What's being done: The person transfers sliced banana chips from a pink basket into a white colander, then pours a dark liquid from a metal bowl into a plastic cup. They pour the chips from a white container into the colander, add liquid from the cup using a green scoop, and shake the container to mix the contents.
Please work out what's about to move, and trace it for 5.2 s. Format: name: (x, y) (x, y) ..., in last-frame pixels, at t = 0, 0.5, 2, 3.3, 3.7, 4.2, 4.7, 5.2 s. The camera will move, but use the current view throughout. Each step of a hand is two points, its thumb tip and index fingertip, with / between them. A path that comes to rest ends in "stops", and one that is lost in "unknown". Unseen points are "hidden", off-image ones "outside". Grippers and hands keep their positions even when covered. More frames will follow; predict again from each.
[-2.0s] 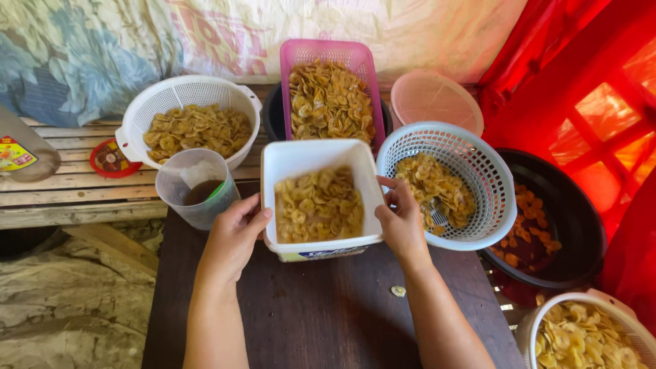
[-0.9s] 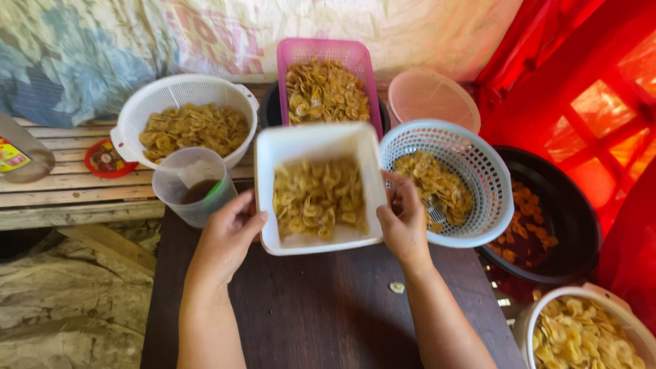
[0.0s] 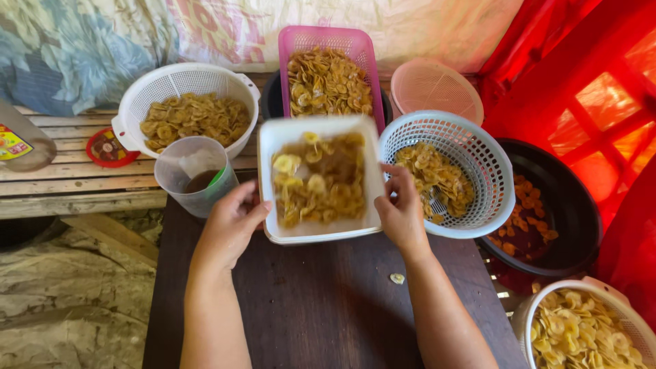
white square plastic tub of banana chips: (322, 179) (325, 171) (321, 186) (323, 195) (321, 173) (322, 170) (321, 168) (318, 180)
left hand: (270, 206)/(270, 187) (269, 204)/(269, 183) (268, 197)/(266, 176) (271, 196)/(271, 181) (268, 200)/(264, 179) (268, 196)/(267, 178) (267, 189)/(265, 169) (265, 191)/(264, 174)

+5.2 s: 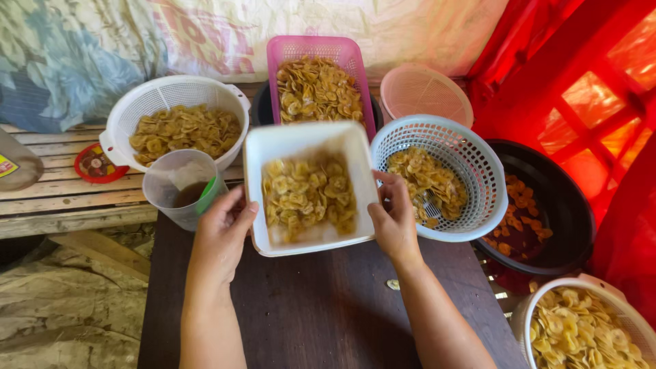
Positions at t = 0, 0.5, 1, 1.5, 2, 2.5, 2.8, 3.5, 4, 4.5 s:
white square plastic tub of banana chips: (311, 189) (312, 199) (313, 200) (310, 194) (313, 177) (310, 177) (312, 174) (312, 200) (309, 202) (315, 186)

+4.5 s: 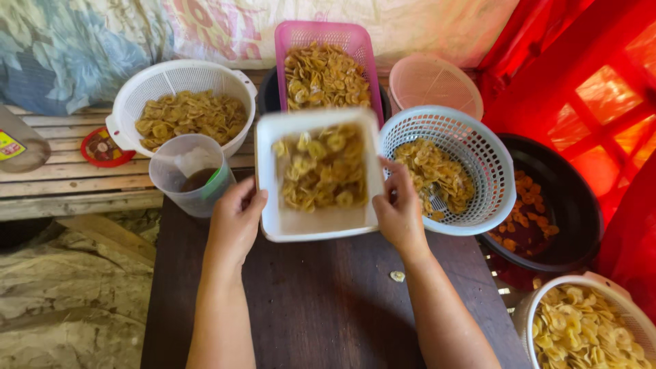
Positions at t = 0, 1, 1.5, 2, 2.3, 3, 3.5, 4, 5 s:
white square plastic tub of banana chips: (320, 175) (320, 166) (318, 177) (320, 189) (319, 184) (316, 175) (317, 166) (318, 169) (316, 189)

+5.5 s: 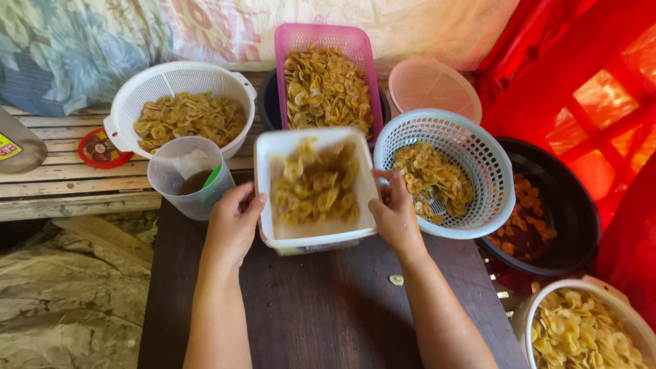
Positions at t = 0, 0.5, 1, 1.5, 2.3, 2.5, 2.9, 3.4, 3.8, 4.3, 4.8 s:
white square plastic tub of banana chips: (317, 190) (317, 175) (320, 165) (321, 169) (315, 181) (318, 191) (319, 168) (318, 171) (315, 191) (320, 172) (322, 166)
right hand: (376, 201)/(377, 172) (376, 199)/(380, 171) (381, 200)/(388, 168) (383, 194)/(390, 164) (377, 197)/(381, 169) (375, 200)/(376, 173) (379, 199)/(384, 171) (379, 197)/(384, 170) (374, 200)/(376, 176) (378, 200)/(381, 174) (382, 198)/(388, 171)

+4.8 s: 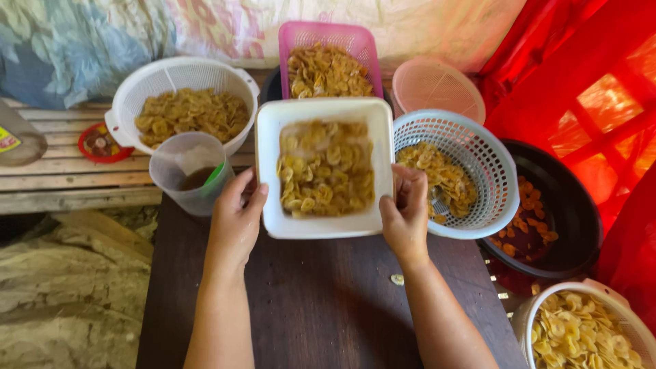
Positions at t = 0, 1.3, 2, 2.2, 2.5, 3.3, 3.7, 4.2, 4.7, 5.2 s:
white square plastic tub of banana chips: (325, 167) (326, 166) (320, 195) (321, 181) (322, 175) (325, 164) (323, 183) (319, 193) (318, 178) (324, 165)

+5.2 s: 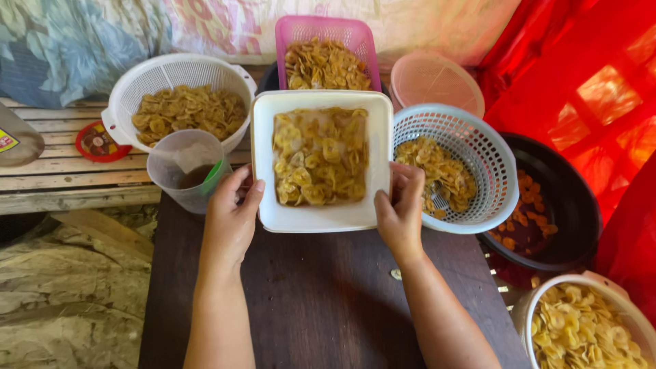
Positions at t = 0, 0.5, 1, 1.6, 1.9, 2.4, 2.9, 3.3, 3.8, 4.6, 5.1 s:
white square plastic tub of banana chips: (322, 161) (320, 163) (319, 175) (319, 170) (320, 161) (321, 170) (319, 179) (323, 161) (321, 165) (320, 169) (319, 183)

